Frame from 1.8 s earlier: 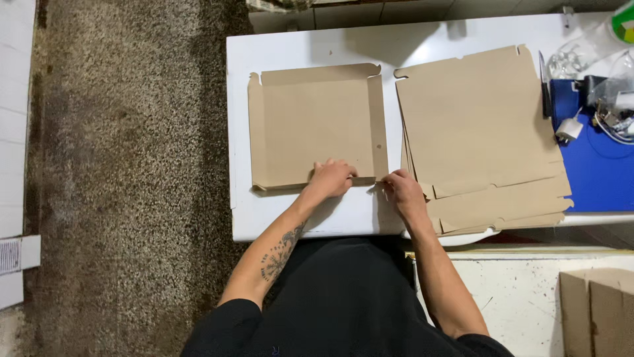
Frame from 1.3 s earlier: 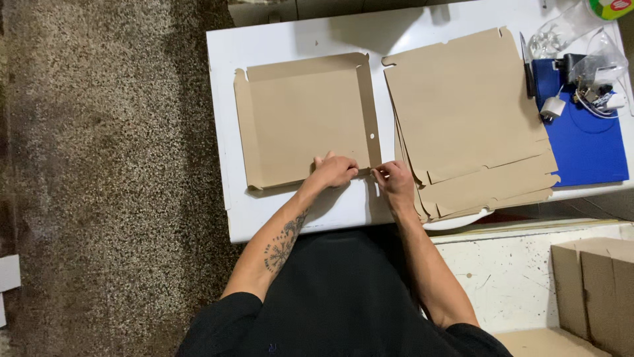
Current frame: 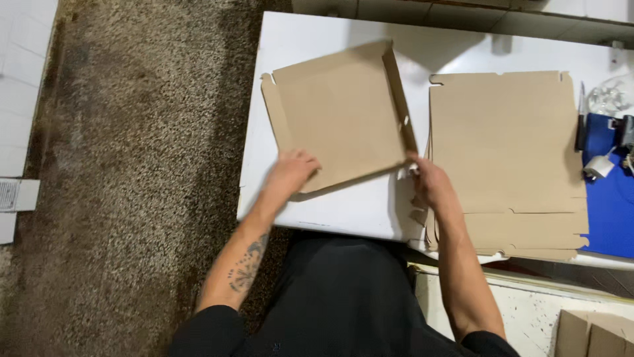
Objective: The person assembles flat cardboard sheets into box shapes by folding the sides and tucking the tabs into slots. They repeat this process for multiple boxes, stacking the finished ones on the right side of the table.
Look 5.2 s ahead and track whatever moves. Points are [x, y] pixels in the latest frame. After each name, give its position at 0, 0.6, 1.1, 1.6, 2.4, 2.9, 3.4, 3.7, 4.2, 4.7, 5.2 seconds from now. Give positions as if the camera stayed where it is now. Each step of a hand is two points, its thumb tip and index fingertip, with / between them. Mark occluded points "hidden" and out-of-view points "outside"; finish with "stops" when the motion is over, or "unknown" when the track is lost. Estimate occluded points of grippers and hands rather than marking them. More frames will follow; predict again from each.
brown cardboard box tray: [339, 117] [334, 118] [323, 125] [316, 130] [313, 131] [312, 132] [312, 130] [312, 130] [319, 134] [345, 122] [347, 121]
left hand: [307, 179]/[318, 173] [333, 211]/[337, 189] [355, 199]/[342, 194] [356, 188]/[354, 190] [354, 196]/[353, 192] [357, 189]/[362, 189] [357, 193]/[360, 191] [317, 205]/[319, 185] [291, 203]/[288, 206] [337, 209]/[343, 181] [358, 195]/[348, 182]
right hand: [415, 175]/[409, 158] [353, 203]/[348, 197] [374, 208]/[366, 198] [371, 192]/[372, 189] [370, 194]/[373, 192] [364, 190]/[365, 194] [372, 190]/[375, 191] [388, 196]/[389, 208] [334, 203]/[333, 185] [372, 206]/[367, 197] [374, 230]/[365, 220]

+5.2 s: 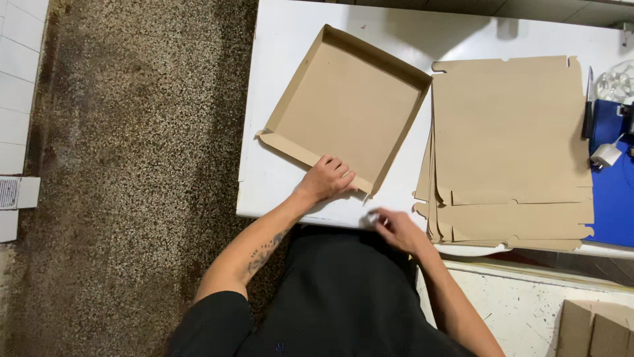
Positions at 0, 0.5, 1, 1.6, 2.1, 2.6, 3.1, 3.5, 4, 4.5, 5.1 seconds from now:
brown cardboard box tray: [347, 113] [349, 113] [342, 112] [340, 113] [337, 114] [335, 115] [337, 117] [343, 117] [343, 116] [330, 116] [328, 118]
left hand: [358, 189]/[348, 175] [361, 177]/[351, 177] [366, 176]/[362, 178] [366, 175]/[362, 178] [359, 178]/[362, 177] [359, 181]/[368, 178] [354, 185]/[363, 183] [291, 189]/[294, 177] [348, 215]/[349, 198] [350, 182]/[348, 178] [355, 182]/[355, 178]
right hand: [375, 225]/[366, 214] [379, 196]/[377, 189] [381, 187]/[386, 189] [381, 186]/[382, 186] [379, 186]/[377, 186] [379, 185]/[377, 186] [387, 188]/[385, 183] [402, 179]/[397, 171] [349, 204]/[340, 189] [379, 195]/[375, 191] [373, 187]/[377, 185]

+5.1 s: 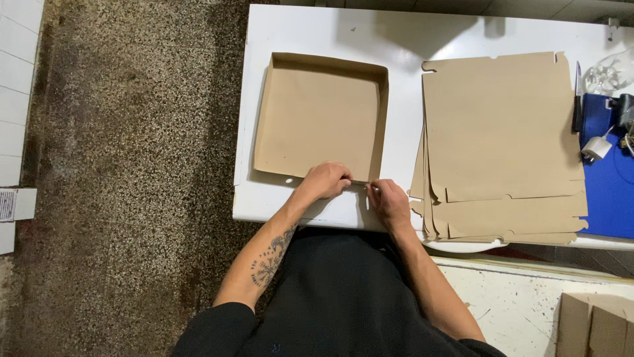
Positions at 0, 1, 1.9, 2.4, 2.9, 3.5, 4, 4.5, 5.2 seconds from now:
left hand: [350, 182]/[350, 179] [350, 185]/[357, 180] [351, 183]/[351, 181] [351, 184]/[353, 181] [334, 189]/[338, 183] [266, 184]/[268, 182] [265, 172]/[268, 176] stops
right hand: [368, 186]/[372, 185] [368, 188]/[365, 181] [365, 186]/[361, 176] [363, 185]/[362, 178] [368, 188]/[366, 185] [382, 184]/[378, 183] [383, 181]/[379, 181] [386, 180]/[379, 179] [392, 181]/[383, 180]

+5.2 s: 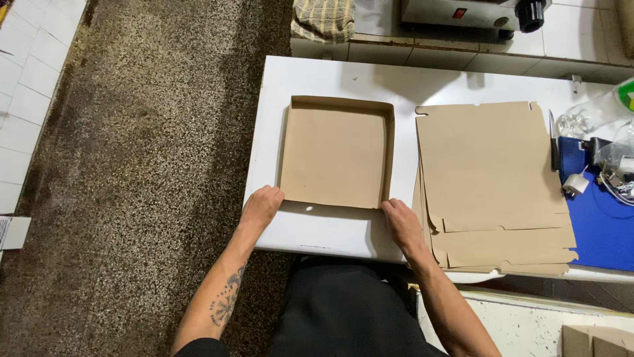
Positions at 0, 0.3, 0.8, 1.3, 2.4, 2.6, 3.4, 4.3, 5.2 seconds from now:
brown cardboard box tray: [336, 153] [338, 154] [338, 153] [336, 154] [339, 122] [340, 116] [345, 94] [341, 96] [454, 262]
left hand: [275, 198]/[275, 204] [275, 198]/[276, 204] [276, 194]/[276, 202] [275, 192]/[278, 200] [284, 161]/[283, 165] [285, 156]/[286, 158] [301, 137]/[298, 121] [292, 144]/[295, 143] [354, 232]/[359, 238]
right hand: [392, 211]/[384, 211] [390, 209]/[383, 211] [387, 209]/[382, 209] [390, 209]/[384, 212] [393, 168]/[386, 165] [393, 162]/[385, 159] [429, 206]/[428, 199] [442, 242]/[446, 235] outside

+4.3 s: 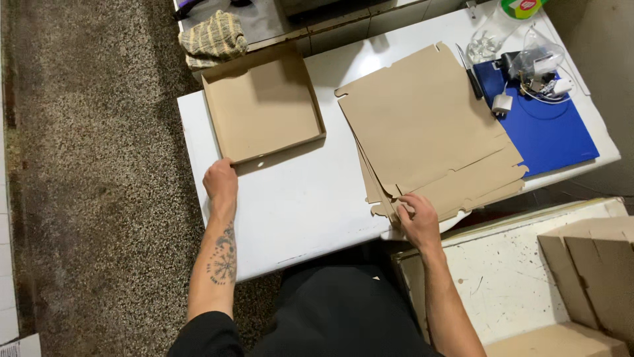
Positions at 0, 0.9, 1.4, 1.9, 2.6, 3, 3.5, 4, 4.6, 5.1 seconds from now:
brown cardboard box tray: [263, 105] [418, 213] [519, 325] outside outside outside outside outside stops
left hand: [231, 171]/[235, 169] [301, 237]/[307, 241] [418, 344]/[424, 352] outside outside outside outside [445, 347]/[470, 334] [311, 231]/[314, 216] [311, 209]/[313, 198]
right hand: [398, 207]/[398, 199] outside outside outside outside outside outside outside [387, 264]/[388, 260] [384, 191]/[387, 186]

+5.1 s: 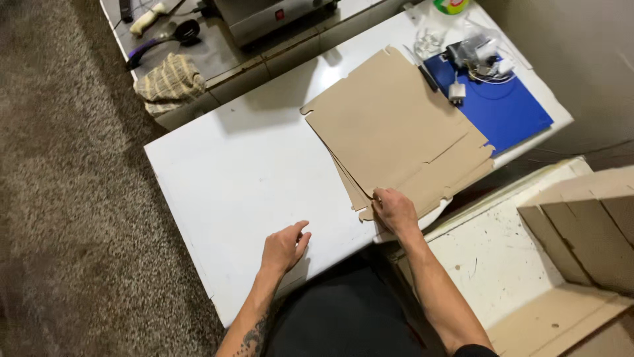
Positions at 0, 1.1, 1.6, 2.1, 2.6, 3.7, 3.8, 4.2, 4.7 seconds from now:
flat die-cut cardboard sheet: [386, 121] [315, 177] [277, 203] [277, 206] [275, 165] [272, 191] [272, 191] [272, 186] [270, 183]
left hand: [308, 235]/[307, 224] [274, 219]/[268, 211] [220, 261]/[215, 250] [212, 272]/[205, 265] [200, 233]/[197, 225] [240, 251]/[230, 240] [266, 267]/[254, 251] [264, 256]/[266, 262] [261, 237]/[254, 245]
right hand: [373, 202]/[375, 196] [384, 180]/[386, 175] [317, 205]/[318, 195] [321, 194]/[331, 175] [322, 162]/[320, 148] [311, 240]/[304, 234] [311, 238]/[304, 235] [310, 240]/[304, 240] [307, 224]/[305, 217]

